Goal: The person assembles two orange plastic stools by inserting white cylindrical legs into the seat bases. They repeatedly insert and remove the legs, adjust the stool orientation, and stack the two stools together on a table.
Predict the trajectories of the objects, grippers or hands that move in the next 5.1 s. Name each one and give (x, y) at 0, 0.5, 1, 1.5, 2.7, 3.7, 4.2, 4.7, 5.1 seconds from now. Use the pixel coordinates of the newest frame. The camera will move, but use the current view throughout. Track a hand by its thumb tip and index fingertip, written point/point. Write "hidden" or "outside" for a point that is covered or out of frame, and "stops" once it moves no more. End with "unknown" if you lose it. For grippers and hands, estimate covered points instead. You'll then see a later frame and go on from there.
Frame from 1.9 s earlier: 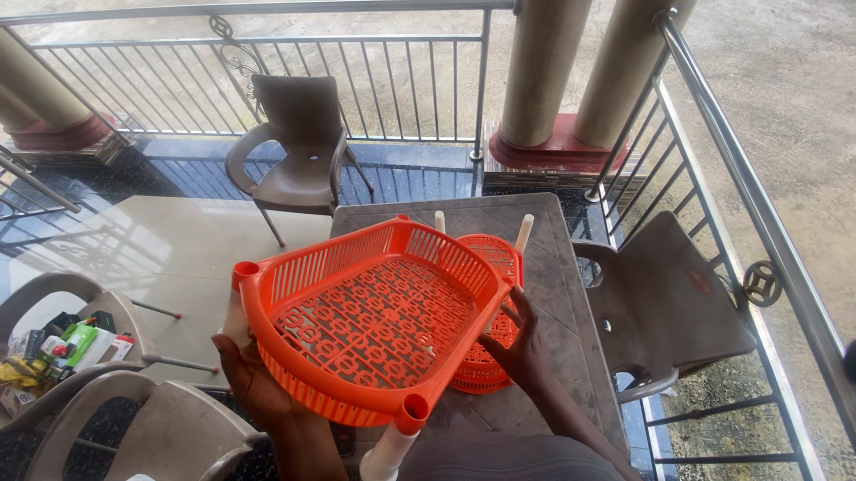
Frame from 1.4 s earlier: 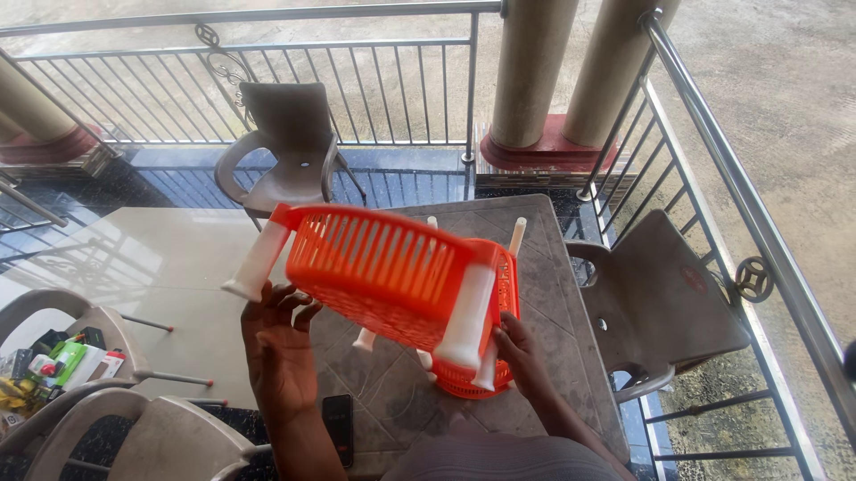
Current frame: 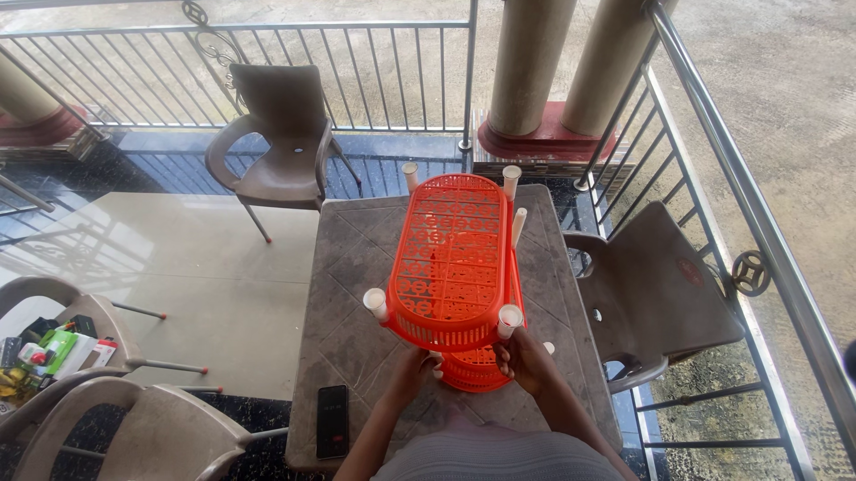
orange basket tray with short white legs: (452, 261) (478, 244) (505, 244) (527, 250) (508, 256) (426, 260) (459, 239) (455, 226) (461, 213)
two-tier orange basket rack with long white poles: (475, 337) (473, 331) (476, 335) (429, 302) (460, 307) (476, 311) stops
left hand: (435, 358)/(437, 348) (430, 335)/(433, 318) (424, 326)/(437, 333) (412, 332)/(425, 325) (393, 319)/(388, 312) (396, 301)/(375, 283) (406, 283)/(417, 272) (361, 253)/(371, 244) (361, 238)/(377, 234)
right hand: (514, 327)/(497, 336) (536, 322)/(515, 320) (570, 325)/(549, 327) (590, 335)/(566, 334) (578, 332)/(560, 335) (505, 317)/(515, 292) (566, 286)/(558, 260) (564, 235)/(551, 233) (572, 220)/(556, 215)

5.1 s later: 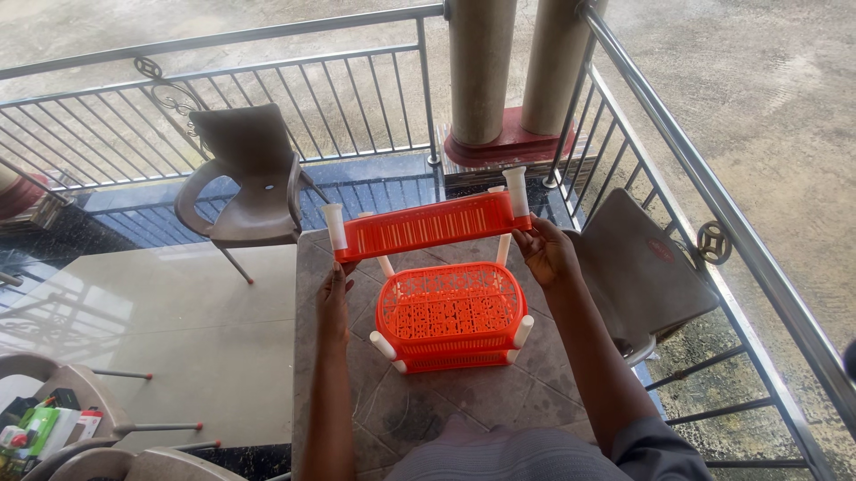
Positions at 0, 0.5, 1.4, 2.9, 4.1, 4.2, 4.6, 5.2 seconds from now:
orange basket tray with short white legs: (431, 226) (433, 225) (434, 248) (434, 285) (498, 318) (496, 326) (489, 312) (515, 282)
two-tier orange basket rack with long white poles: (451, 317) (451, 317) (451, 317) (452, 341) (370, 311) (370, 311) (371, 313) (366, 317)
left hand: (335, 265)/(352, 258) (343, 263)/(357, 259) (336, 295)/(353, 292) (403, 348)/(375, 329) (389, 308)/(382, 313) (395, 311)/(387, 315) (399, 317)/(389, 318) (389, 311)/(384, 313)
right hand: (538, 217)/(523, 215) (540, 214)/(532, 217) (531, 249)/(524, 227) (527, 323)/(531, 295) (505, 385)/(498, 396) (510, 396)/(505, 401) (541, 310)/(553, 293) (526, 330)/(544, 299)

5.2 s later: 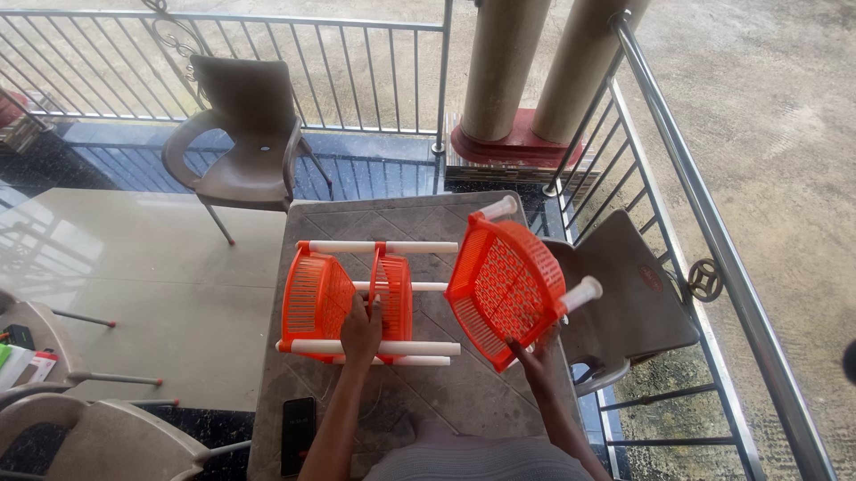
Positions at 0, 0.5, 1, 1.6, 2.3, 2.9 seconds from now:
orange basket tray with short white legs: (506, 289) (483, 326) (481, 331) (472, 324) (473, 306) (468, 300)
left hand: (374, 299)/(368, 300) (372, 299)/(364, 287) (389, 293)/(367, 267) (410, 284)/(397, 255) stops
right hand: (509, 338)/(531, 310) (532, 353)/(534, 330) (527, 336)/(535, 321) (478, 329)/(506, 281) (477, 339)/(496, 296) (465, 327)/(493, 285)

